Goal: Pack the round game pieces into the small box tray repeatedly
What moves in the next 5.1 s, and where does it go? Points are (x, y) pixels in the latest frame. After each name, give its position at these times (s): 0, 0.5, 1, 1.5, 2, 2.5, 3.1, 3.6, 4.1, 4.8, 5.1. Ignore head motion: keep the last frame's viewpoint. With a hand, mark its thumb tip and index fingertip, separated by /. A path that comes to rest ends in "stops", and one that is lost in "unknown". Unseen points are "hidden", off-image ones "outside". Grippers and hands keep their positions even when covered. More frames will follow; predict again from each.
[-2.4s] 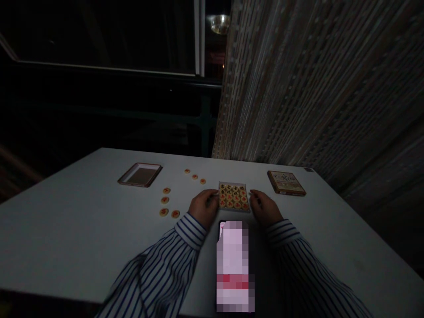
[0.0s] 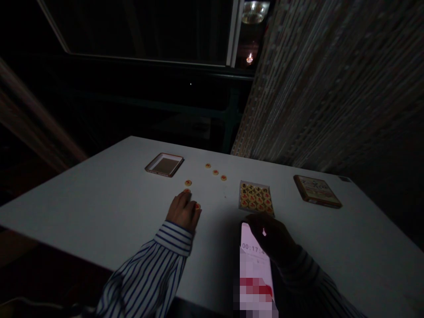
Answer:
round yellow game piece with red character: (198, 207) (200, 205) (202, 202) (214, 193) (239, 185) (251, 190) (257, 194) (268, 199) (271, 202) (265, 194) (268, 185)
left hand: (198, 209)/(197, 204) (201, 209)/(199, 199) (204, 206)/(201, 198) (220, 197)/(213, 189) (246, 186)/(238, 178) (255, 191)/(248, 186) (257, 192)/(253, 190) (264, 197)/(262, 194) (266, 201)/(265, 197) (256, 190)/(255, 189) (242, 187)/(242, 187)
right hand: (252, 222)/(247, 221) (253, 222)/(246, 220) (255, 221)/(250, 218) (261, 217)/(256, 216) (265, 215)/(259, 218) (270, 213)/(263, 212) (269, 212)/(263, 213) (272, 209)/(267, 200) (272, 208)/(270, 199) (265, 200)/(264, 191) (269, 191)/(266, 184)

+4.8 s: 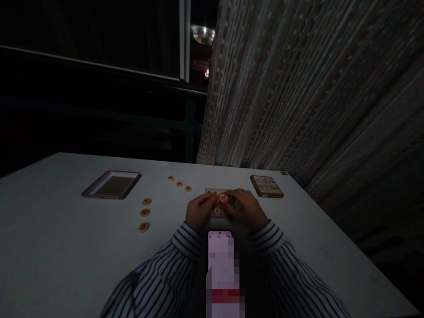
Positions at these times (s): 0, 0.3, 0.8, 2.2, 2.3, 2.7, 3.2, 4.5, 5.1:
round yellow game piece with red character: (224, 199) (226, 190) (223, 194) (223, 196) (223, 196) (223, 197) (223, 196) hidden (225, 197)
left hand: (217, 196)/(216, 195) (205, 195)/(206, 195) (204, 196)/(205, 196) stops
right hand: (225, 204)/(224, 195) (228, 195)/(226, 188) (225, 197)/(224, 194) stops

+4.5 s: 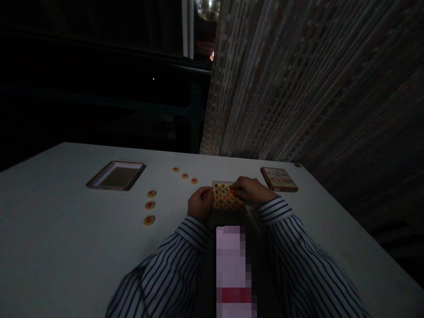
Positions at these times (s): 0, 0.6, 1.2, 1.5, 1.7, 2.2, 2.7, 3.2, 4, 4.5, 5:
left hand: (212, 191)/(213, 191) (212, 191)/(213, 191) (213, 194)/(216, 190) (213, 194)/(217, 191) (212, 194)/(216, 191) (210, 193)/(213, 189) (208, 193)/(208, 188) (210, 192)/(210, 191) (196, 194)/(197, 193) (161, 189)/(161, 189) unknown

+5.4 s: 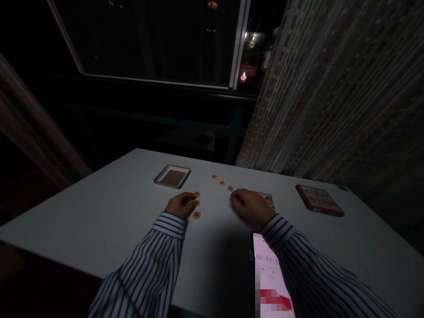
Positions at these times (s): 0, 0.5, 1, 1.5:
right hand: (233, 198)/(232, 199) (222, 205)/(220, 203) (217, 209)/(216, 206) (218, 209)/(217, 205)

